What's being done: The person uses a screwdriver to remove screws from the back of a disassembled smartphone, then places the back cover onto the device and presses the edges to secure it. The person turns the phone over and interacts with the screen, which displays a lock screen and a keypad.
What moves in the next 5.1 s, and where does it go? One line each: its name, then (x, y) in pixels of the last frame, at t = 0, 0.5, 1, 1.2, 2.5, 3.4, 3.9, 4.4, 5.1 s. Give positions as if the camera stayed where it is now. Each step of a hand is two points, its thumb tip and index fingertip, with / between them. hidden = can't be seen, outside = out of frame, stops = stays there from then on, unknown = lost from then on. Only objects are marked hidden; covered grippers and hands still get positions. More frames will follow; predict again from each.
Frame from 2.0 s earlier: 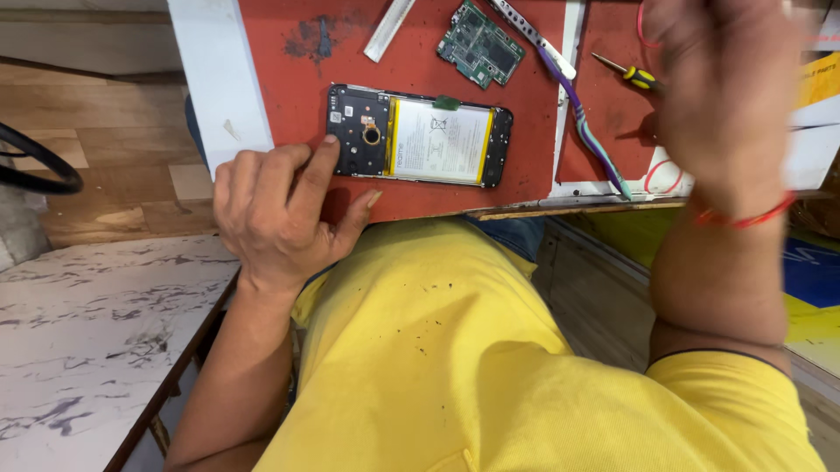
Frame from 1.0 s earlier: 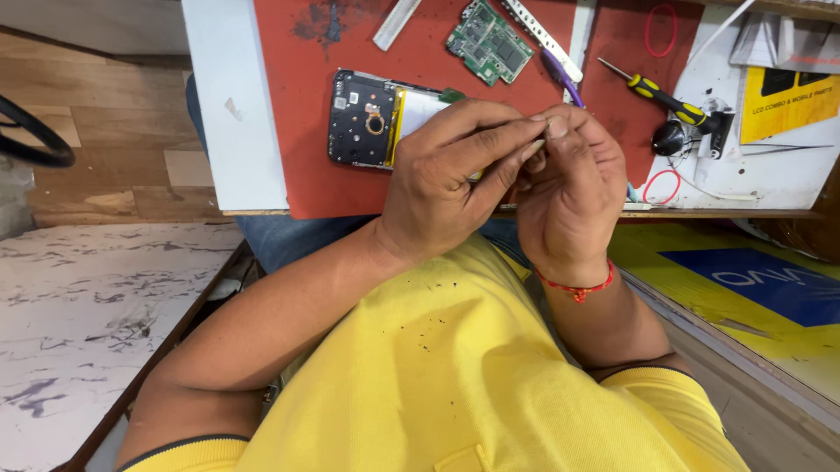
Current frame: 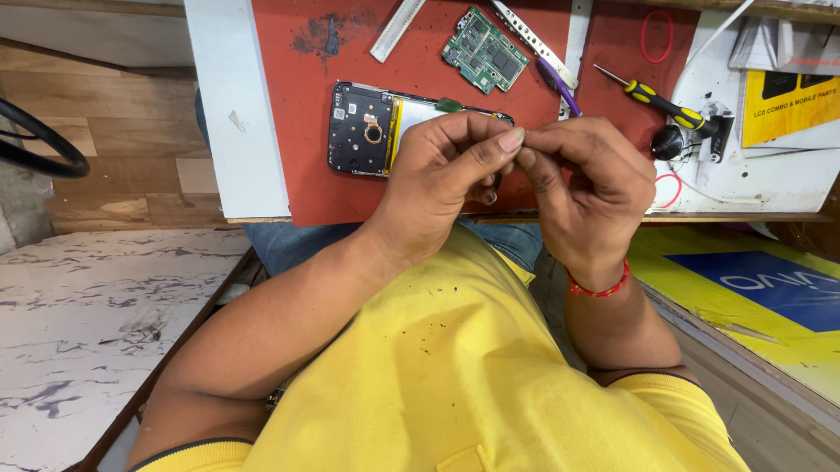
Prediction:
yellow and black screwdriver: (656, 101) (656, 101) (656, 101) (656, 101) (656, 101) (656, 101) (652, 102) (637, 110) (579, 137)
left hand: (506, 138)/(518, 144) (491, 179)/(494, 158) (486, 184)/(487, 163) (488, 183)/(489, 161) (491, 186)/(489, 161) (488, 186)/(490, 161) (488, 191)/(491, 160) stops
right hand: (524, 149)/(535, 140) (530, 133)/(532, 133) (528, 131)/(520, 123) (532, 127)/(528, 122) (533, 134)/(531, 129) (604, 139)/(619, 120) (658, 133)/(669, 115) (676, 127)/(673, 111) (617, 144)/(610, 141)

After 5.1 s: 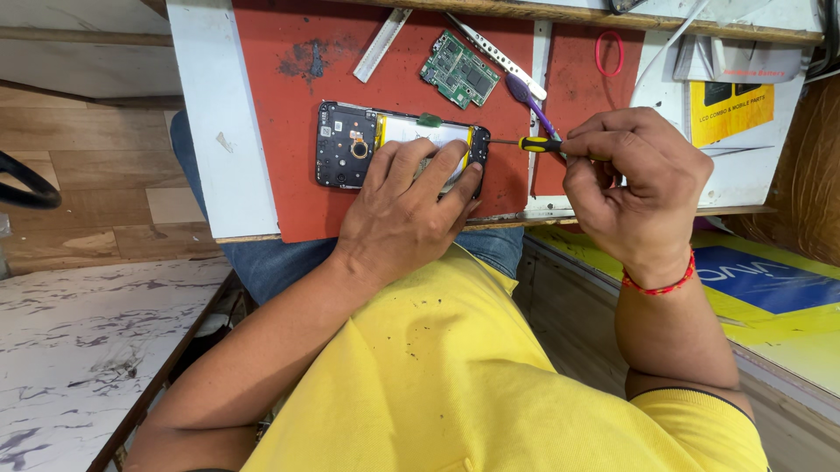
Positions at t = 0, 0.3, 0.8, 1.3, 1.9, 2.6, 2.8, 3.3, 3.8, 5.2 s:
yellow and black screwdriver: (549, 144) (547, 144) (537, 141) (515, 138) (521, 133) (620, 117) (608, 122) stops
left hand: (469, 201)/(472, 167) (469, 200)/(472, 167) (470, 208)/(474, 166) (467, 200)/(474, 164) (467, 198)/(476, 165) (437, 177)/(426, 109) (433, 184)/(424, 124) (428, 201)/(415, 153) (436, 194)/(421, 154) (419, 196)/(415, 167)
right hand: (582, 151)/(576, 148) (579, 153)/(574, 150) (535, 155)/(561, 132) (530, 142)/(542, 109) (525, 148)/(539, 103) (623, 131)/(641, 139) (589, 145)/(612, 157) (490, 129)/(472, 115) (458, 129)/(434, 119) (662, 24)/(666, 31)

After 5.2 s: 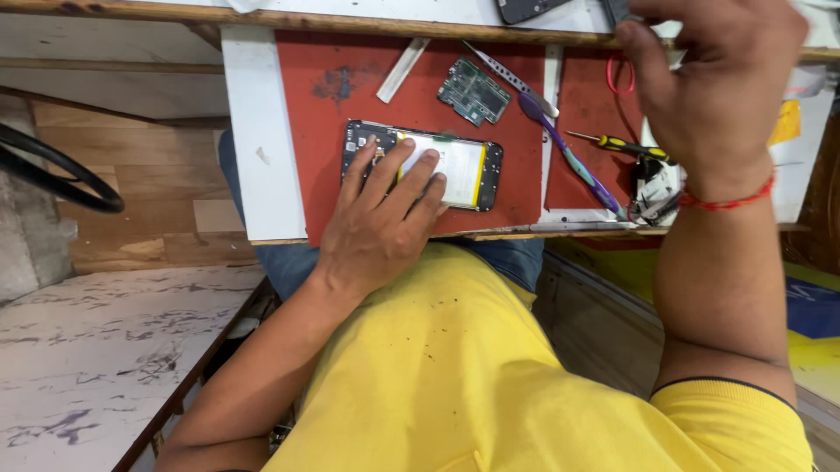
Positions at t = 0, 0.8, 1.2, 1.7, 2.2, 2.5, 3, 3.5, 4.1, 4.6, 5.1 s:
blue phone back cover: (614, 13) (627, 18) (657, 5) (664, 12) (684, 19) (665, 20) (610, 32) (423, 115) (401, 140) (405, 163) (409, 166)
left hand: (439, 208)/(435, 181) (390, 186)/(377, 167) (391, 188)/(379, 169) (390, 187)/(377, 168) (390, 187)/(377, 168) (390, 187)/(378, 169) (390, 187)/(378, 169) (339, 152)/(319, 100) (348, 127)/(357, 115) (347, 172)/(355, 159) (352, 200)/(357, 180)
right hand: (678, 45)/(682, 52) outside outside outside (682, 10)/outside (667, 13)/outside (657, 31)/(670, 7) (541, 120)/(541, 115) (522, 137)/(502, 136) (479, 200)/(468, 179) (488, 215)/(466, 200)

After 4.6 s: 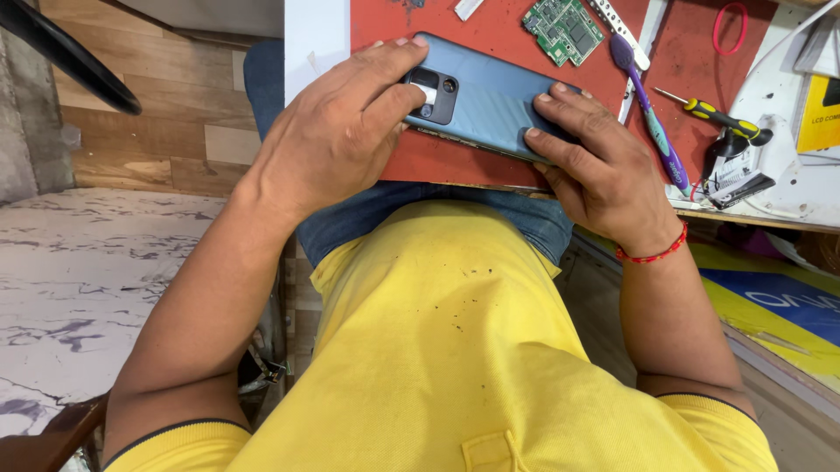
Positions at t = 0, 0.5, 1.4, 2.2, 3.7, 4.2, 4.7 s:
black smartphone body with exposed battery: (479, 144) (484, 116) (485, 123) (490, 88) (490, 218) (504, 220) (507, 215)
blue phone back cover: (488, 100) (488, 106) (485, 115) (432, 15) (490, 160) (510, 173) (512, 169)
left hand: (399, 108)/(413, 94) (399, 141)/(410, 118) (424, 157)/(445, 101) (463, 56)/outside (472, 189)/(526, 163) (488, 201)/(545, 163) (490, 197)/(549, 155)
right hand: (533, 161)/(530, 135) (537, 180)/(520, 158) (532, 175)/(540, 134) (565, 114)/(552, 92) (555, 169)/(555, 149) (549, 195)/(578, 160) (551, 190)/(563, 165)

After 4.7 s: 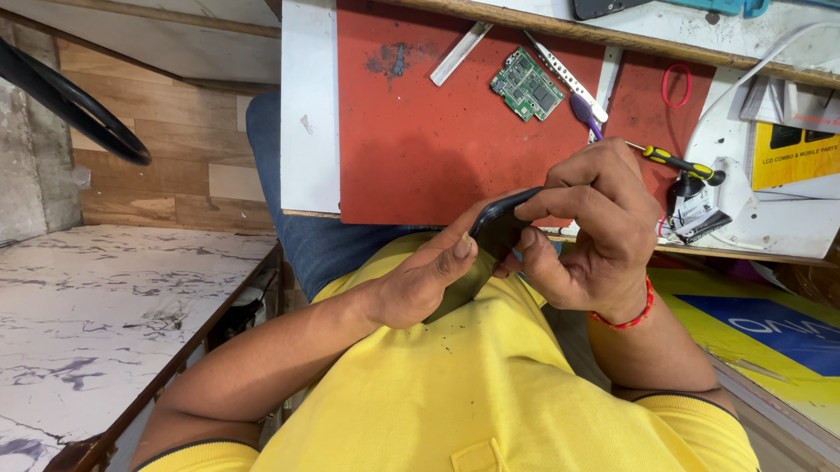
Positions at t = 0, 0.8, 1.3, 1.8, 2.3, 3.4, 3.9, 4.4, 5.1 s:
black smartphone body with exposed battery: (483, 256) (497, 251) (510, 245) (503, 248) (482, 264) (514, 284) (533, 297) (555, 327) (465, 220)
blue phone back cover: (488, 212) (499, 220) (505, 229) (498, 227) (487, 220) (495, 278) (499, 288) (509, 312) (450, 156)
left hand: (467, 240)/(524, 197) (480, 247)/(529, 201) (479, 253)/(529, 203) (475, 249)/(526, 201) (471, 238)/(523, 213) (473, 323)/(515, 233) (489, 344)/(522, 243) (506, 380)/(527, 257) (436, 187)/(494, 177)
right hand: (524, 231)/(533, 209) (508, 235)/(542, 209) (505, 251)/(549, 220) (496, 254)/(538, 210) (500, 255)/(525, 210) (534, 294)/(569, 242) (548, 311)/(576, 253) (583, 290)/(592, 281) (540, 186)/(527, 155)

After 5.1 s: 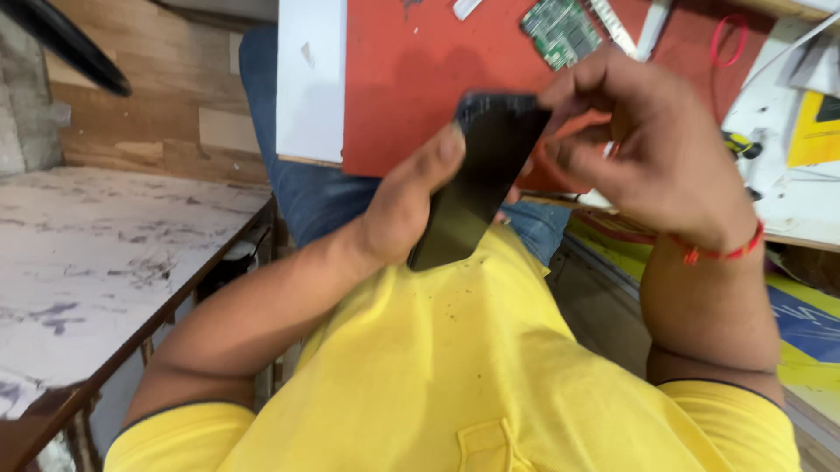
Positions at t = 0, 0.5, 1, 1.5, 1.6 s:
black smartphone body with exposed battery: (478, 178) (550, 247) (559, 243) (561, 211) (562, 215)
blue phone back cover: (467, 105) (512, 233) (513, 235) (512, 209) (511, 208)
left hand: (451, 138)/(513, 134) (522, 289)/(535, 186) (512, 296)/(532, 185) (518, 268)/(512, 156) (516, 265)/(513, 159)
right hand: (563, 146)/(553, 108) (595, 234)/(586, 217) (604, 196)/(600, 161) (546, 255)/(590, 165) (542, 258)/(599, 167)

